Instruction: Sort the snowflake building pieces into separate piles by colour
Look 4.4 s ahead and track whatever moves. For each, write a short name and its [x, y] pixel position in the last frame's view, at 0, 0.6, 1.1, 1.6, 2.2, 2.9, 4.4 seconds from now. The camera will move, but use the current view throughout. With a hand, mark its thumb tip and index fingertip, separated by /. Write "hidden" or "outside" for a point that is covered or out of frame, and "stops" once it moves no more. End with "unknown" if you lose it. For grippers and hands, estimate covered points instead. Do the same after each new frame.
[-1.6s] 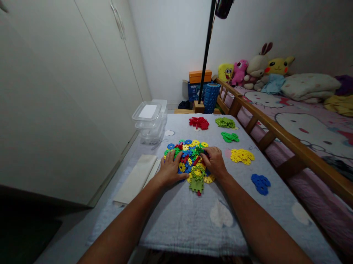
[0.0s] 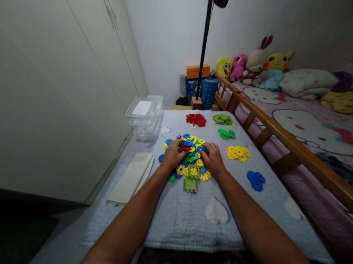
left hand: [187, 150]/[185, 141] [182, 174]/[177, 153] [182, 162]/[184, 154] [190, 146]/[188, 146] [186, 149]/[194, 140] [190, 139]/[189, 136] [176, 146]/[181, 138]

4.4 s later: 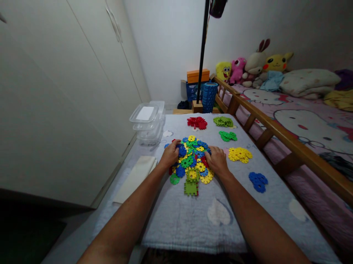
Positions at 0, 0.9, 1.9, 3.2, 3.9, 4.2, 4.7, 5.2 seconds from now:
heap of mixed-colour building pieces: [191, 158] [190, 156] [186, 159] [189, 162] stops
left hand: [178, 149]/[182, 141] [196, 187]/[186, 155] [175, 157]/[162, 145] [190, 169]/[183, 146] [188, 166]/[175, 144] [188, 166]/[174, 144] [190, 181]/[177, 149] [187, 180]/[176, 149]
right hand: [206, 151]/[206, 147] [198, 154]/[197, 149] [190, 144]/[189, 141] [189, 153]/[187, 145] [191, 147]/[188, 139] [181, 154]/[177, 144] [176, 141]/[176, 134] [176, 149]/[174, 146]

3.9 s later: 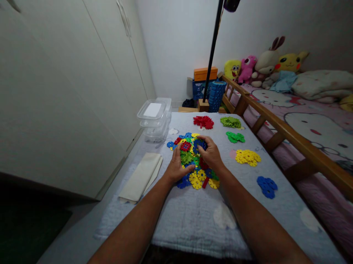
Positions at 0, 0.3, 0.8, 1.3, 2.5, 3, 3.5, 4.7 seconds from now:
blue snowflake piece: hidden hidden hidden hidden [213, 165] [211, 163] [210, 162] [257, 180]
left hand: [195, 166]/[182, 143] [194, 166]/[181, 143] [196, 181]/[184, 148] [193, 180]/[182, 148] [192, 181]/[184, 149] [195, 176]/[187, 152] [196, 177]/[188, 153] [193, 171]/[187, 153]
right hand: [199, 147]/[196, 138] [188, 153]/[184, 142] [182, 139]/[182, 133] [182, 148]/[180, 144] [217, 164]/[212, 154] [214, 163]/[211, 151] [211, 166]/[209, 159] [257, 178]/[255, 179]

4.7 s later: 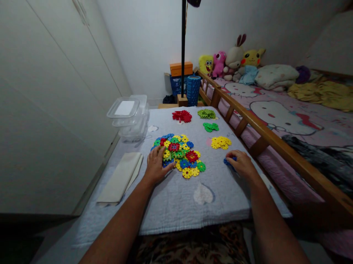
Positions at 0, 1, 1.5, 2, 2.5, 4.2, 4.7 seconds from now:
blue snowflake piece: [190, 144] [191, 144] [217, 149] [228, 162] hidden hidden hidden
left hand: [174, 162]/[166, 147] [164, 154]/[162, 147] stops
right hand: [228, 158]/[226, 159] [191, 148]/[188, 143] [219, 148]/[218, 146] [230, 160]/[229, 161] [205, 164]/[203, 160] unknown

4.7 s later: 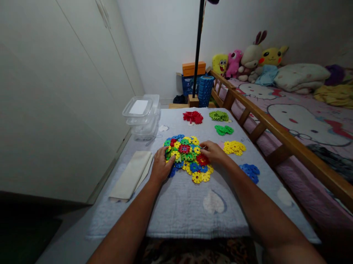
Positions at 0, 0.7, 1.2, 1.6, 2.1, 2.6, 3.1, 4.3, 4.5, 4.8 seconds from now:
yellow snowflake piece: [197, 150] [217, 143] [226, 145] hidden hidden hidden hidden hidden hidden hidden
red square building piece: [202, 159] [202, 159] [202, 159] [202, 159] [204, 155] [200, 132] [194, 122] stops
right hand: [201, 151]/[199, 149] [217, 142]/[217, 142] [229, 142]/[227, 142] [215, 148]/[213, 146] [204, 160]/[200, 156] [201, 133]/[203, 132] [192, 123]/[197, 121] [193, 121]/[196, 120] stops

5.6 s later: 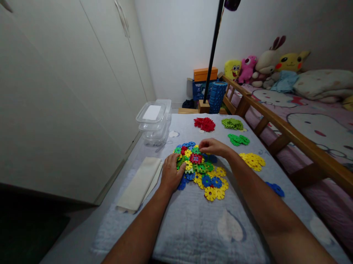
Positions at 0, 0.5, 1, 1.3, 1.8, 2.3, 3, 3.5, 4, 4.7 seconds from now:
red square building piece: [196, 159] [195, 155] [203, 129] [207, 126] [207, 127] hidden hidden hidden hidden hidden
yellow snowflake piece: hidden hidden hidden hidden hidden [204, 156] [204, 156] [203, 157] [223, 150] [252, 158]
right hand: [200, 152]/[200, 151] [198, 157]/[195, 157] [206, 129]/[206, 128] [207, 129]/[208, 126] [206, 136]/[203, 133] [208, 155]/[206, 152] [203, 160]/[202, 155] [206, 156]/[207, 158] [225, 147]/[224, 149] [258, 156]/[254, 155]

